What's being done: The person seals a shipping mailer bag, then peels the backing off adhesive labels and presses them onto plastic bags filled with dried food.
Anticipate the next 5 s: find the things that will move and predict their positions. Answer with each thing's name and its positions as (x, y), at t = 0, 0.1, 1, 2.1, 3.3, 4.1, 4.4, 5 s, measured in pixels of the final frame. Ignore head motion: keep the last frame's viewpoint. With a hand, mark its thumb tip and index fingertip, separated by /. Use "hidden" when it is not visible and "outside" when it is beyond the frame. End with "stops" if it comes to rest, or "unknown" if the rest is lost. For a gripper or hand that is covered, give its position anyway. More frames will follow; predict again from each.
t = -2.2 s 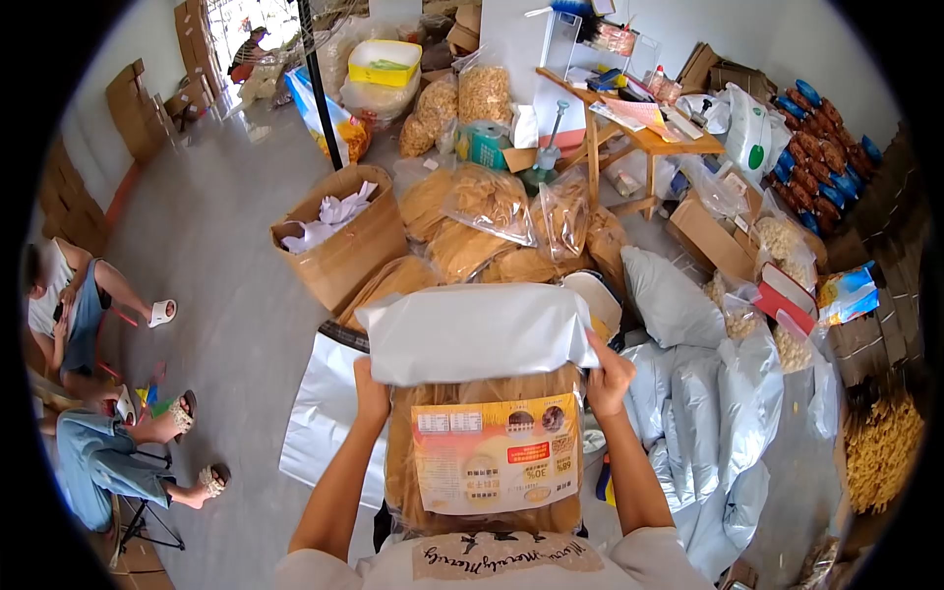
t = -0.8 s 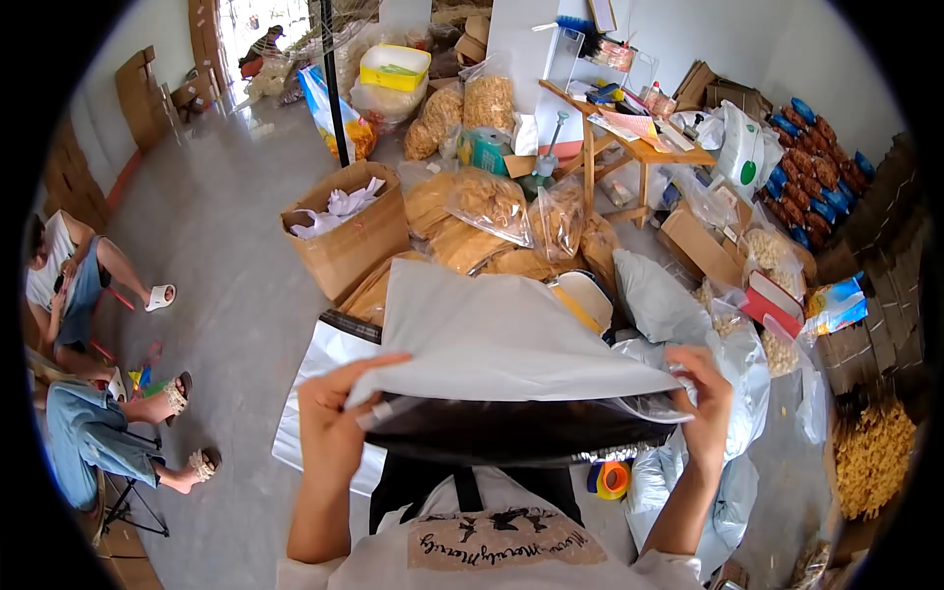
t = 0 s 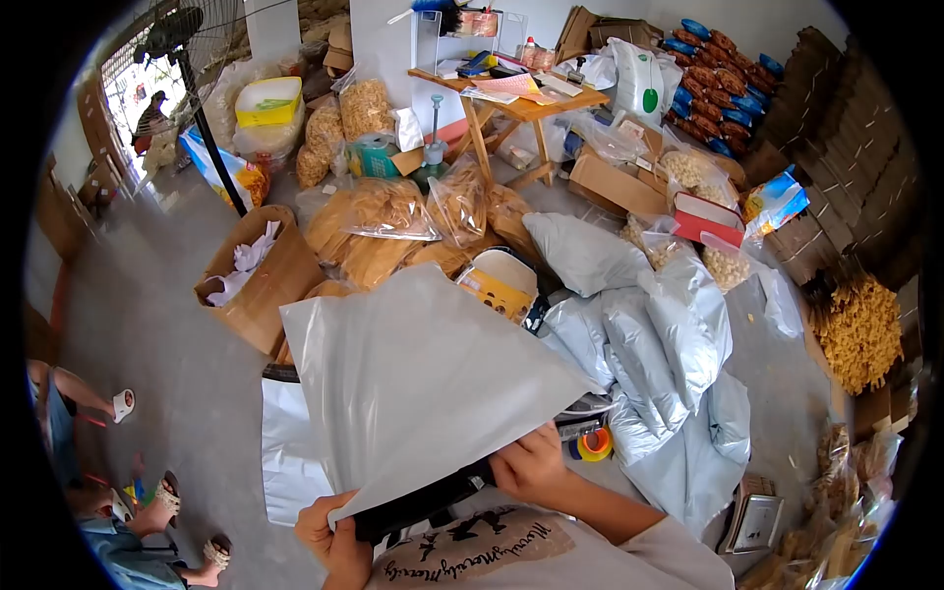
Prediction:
gray plastic mailer bag: (420, 383) (419, 382) (408, 390) (371, 408) (405, 402) (372, 406) stops
left hand: (344, 508)/(353, 502) (344, 507)/(357, 505) (309, 516)/(318, 504) (329, 503)/(321, 487) (357, 505)/(361, 501) (344, 511)/(336, 506) (345, 511)/(337, 511) (346, 518)/(332, 522)
right hand: (490, 457)/(481, 436) (498, 446)/(495, 422) (503, 441)/(486, 422) (537, 463)/(542, 428) (546, 445)/(548, 448) (346, 494)/(348, 492) (350, 492)/(353, 492) (341, 487)/(344, 484)

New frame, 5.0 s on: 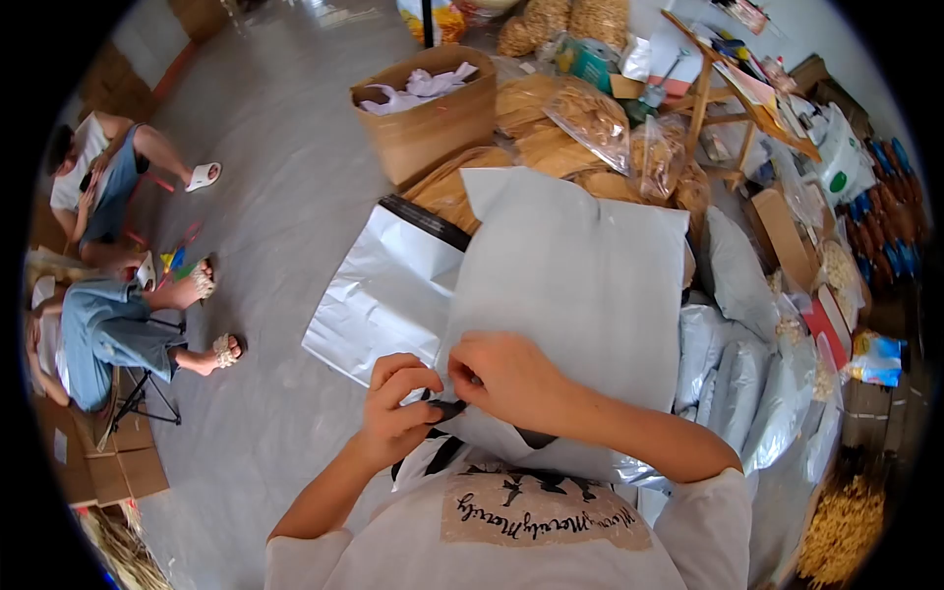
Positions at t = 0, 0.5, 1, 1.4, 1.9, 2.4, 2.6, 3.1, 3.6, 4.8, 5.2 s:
gray plastic mailer bag: (568, 307) (588, 330) (589, 334) (574, 311) (557, 310) (567, 311) (568, 316) (730, 213) (755, 285) stops
thin clear adhesive liner strip: (457, 386) (672, 480) hidden hidden hidden hidden hidden hidden hidden hidden hidden
clear bag of dried food strips: (447, 184) (447, 184) (447, 184) (447, 184) (447, 184) (447, 184) (447, 184) (447, 184) (447, 184) (447, 184) (468, 187)
left hand: (442, 412)/(431, 413) (414, 446)/(405, 436) (409, 433)/(402, 428) (424, 366)/(423, 357) (441, 362)/(447, 352) (486, 369)/(472, 320) (510, 389)/(504, 338) (627, 247)/(638, 224) (545, 310)/(552, 287) (537, 198)/(538, 200) (435, 197)/(426, 189)
right hand: (463, 377)/(467, 375) (871, 444)/(861, 437) (639, 498)/(655, 488) (648, 439)/(648, 441) (621, 422)/(626, 420) (623, 413)/(609, 411) (630, 411)/(606, 405) (783, 325)/(771, 298) (708, 325)/(705, 322) (626, 261)/(625, 256) (690, 236)/(684, 242)

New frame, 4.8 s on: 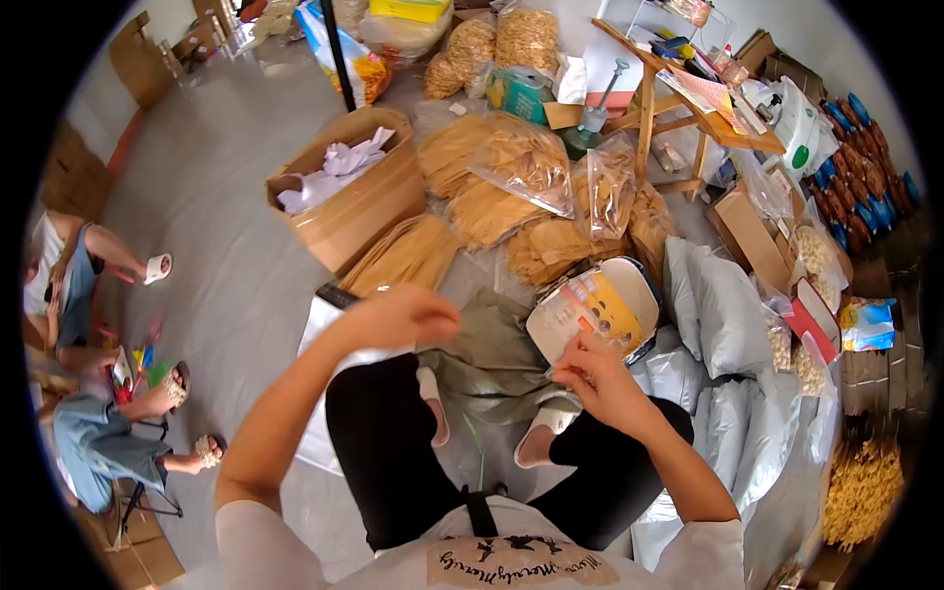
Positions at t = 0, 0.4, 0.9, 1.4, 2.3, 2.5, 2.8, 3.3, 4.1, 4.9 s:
clear bag of dried food strips: (401, 258) (406, 265) (402, 274) (419, 272) (501, 319) (486, 337) (474, 323) stops
yellow printed adhesive label: (587, 317) (587, 317) (590, 317) (589, 304) (626, 313) (610, 318) (495, 396) (513, 365) (507, 394) (459, 384)
left hand: (449, 332)/(453, 327) (371, 287)/(362, 276) (363, 287)/(346, 297) (382, 293)/(372, 297) (494, 330)/(486, 332) (488, 380)/(479, 369) (532, 370)/(536, 361) (512, 383)/(513, 381) (507, 396)/(512, 400) (513, 404)/(517, 402)
right hand: (562, 381)/(560, 376) (647, 295)/(641, 302) (614, 335)/(619, 325) (623, 313)/(628, 318) (663, 294)/(667, 296) (657, 298)/(661, 301) (553, 369)/(553, 368) (530, 394)/(534, 392) (521, 400)/(520, 393) (521, 407)/(529, 405)

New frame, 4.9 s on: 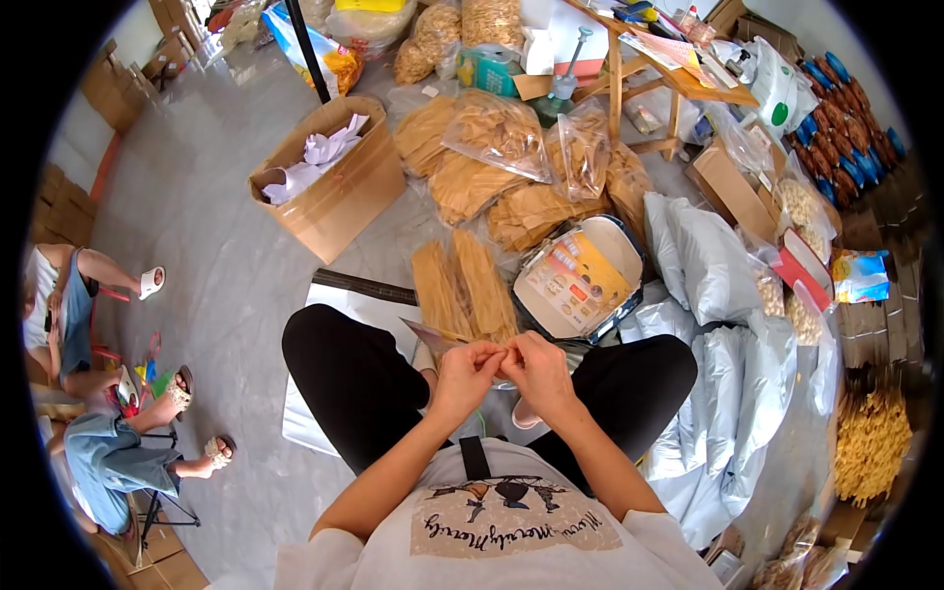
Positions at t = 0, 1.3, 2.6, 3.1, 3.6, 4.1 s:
yellow printed adhesive label: (447, 341) (490, 322) (469, 321) stops
white label backing sheet: hidden (481, 301) (419, 333) (409, 326) (323, 271) (392, 376)
left hand: (501, 355)/(505, 354) (449, 322)/(456, 321) (381, 333)/(376, 328) (369, 327)/(369, 321) (362, 227)/(359, 235) (445, 344)/(429, 309)
right hand: (508, 356)/(516, 353) (525, 335)/(518, 324) (498, 294)/(503, 293) (495, 302)/(487, 273) (493, 303)/(489, 281) (498, 321)/(491, 295)

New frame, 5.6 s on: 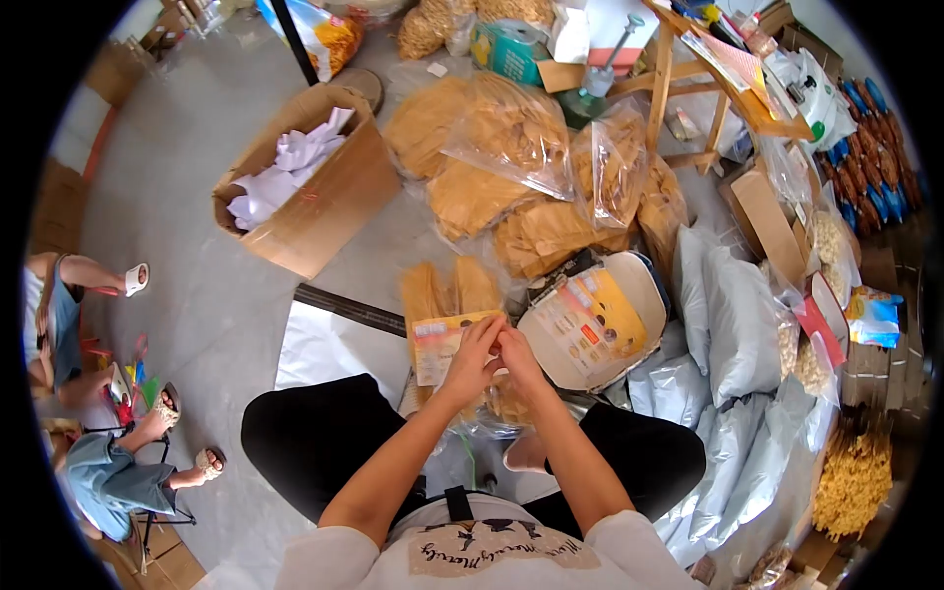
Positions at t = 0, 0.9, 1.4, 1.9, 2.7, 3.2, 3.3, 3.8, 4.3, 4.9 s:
clear bag of dried food strips: (512, 134) (512, 134) (512, 134) (526, 132) (407, 325) (392, 299) stops
clear bag of dried food strips: (609, 167) (609, 167) (609, 167) (616, 154) (480, 303) (477, 314) (474, 324) (476, 326) (478, 328) (481, 353)
yellow printed adhesive label: (584, 320) (584, 320) (584, 320) (584, 320) (584, 320) (584, 320) (584, 320) (583, 323) (588, 329) (480, 440)
yellow printed adhesive label: hidden hidden hidden hidden hidden hidden hidden hidden (593, 336) (482, 470)
left hand: (499, 358)/(504, 316) (269, 201)/(259, 167) (451, 147)/(428, 122) (475, 120)/(482, 137) (444, 462)/(445, 454) (453, 361)/(436, 324) (452, 364)/(436, 328) unknown
right hand: (498, 330)/(485, 331) (493, 310)/(497, 296) (590, 211)/(594, 190) (613, 186)/(615, 183) (465, 405)/(454, 396) (485, 381)/(478, 373) (574, 313)/(573, 305) (602, 348)/(621, 339) (628, 319)/(630, 316) (515, 480)/(511, 473)

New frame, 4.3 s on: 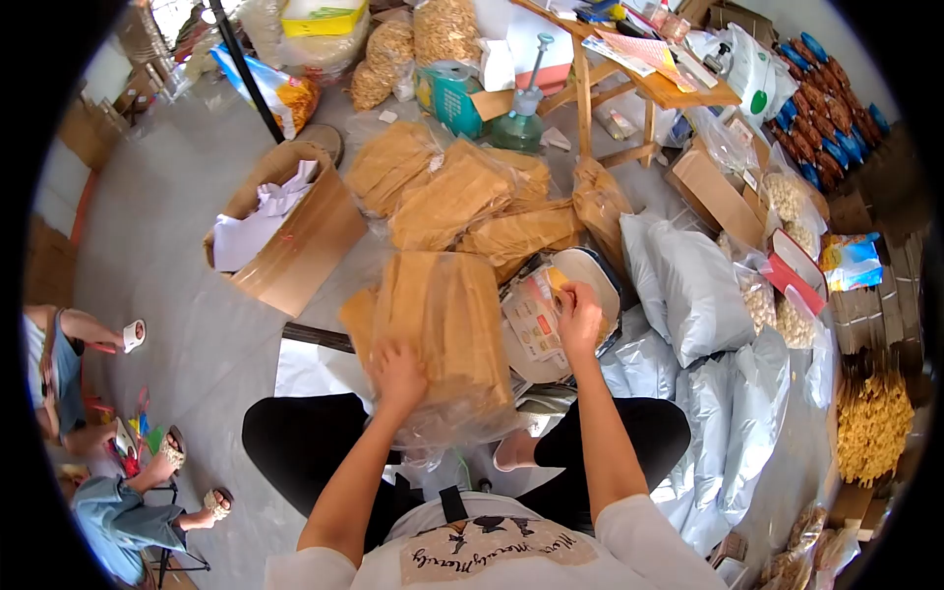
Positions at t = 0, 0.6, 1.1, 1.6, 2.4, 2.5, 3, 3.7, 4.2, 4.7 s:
yellow printed adhesive label: (537, 314) (436, 410) (429, 431) (456, 428) (455, 417) (455, 418) (444, 425) (440, 429) (443, 425) (441, 418)
yellow printed adhesive label: (540, 317) (440, 413) (440, 434) (553, 313) (548, 348) stops
left hand: (420, 367)/(402, 332) (440, 423)/(440, 415) (425, 438)/(428, 428) (445, 426)/(452, 422) (449, 425)/(452, 420) (455, 433)/(461, 430) (452, 442)/(459, 442) (489, 456)/(497, 450) (499, 454)/(507, 444) (484, 449)/(491, 446)
right hand: (569, 297)/(571, 293) (469, 434)/(461, 424) (456, 444)/(459, 440) (624, 325)/(623, 329) (487, 439)/(475, 421) (486, 441)/(473, 423) (473, 456)/(464, 436) (501, 460)/(507, 456) (507, 455)/(517, 454) (491, 459)/(500, 455)

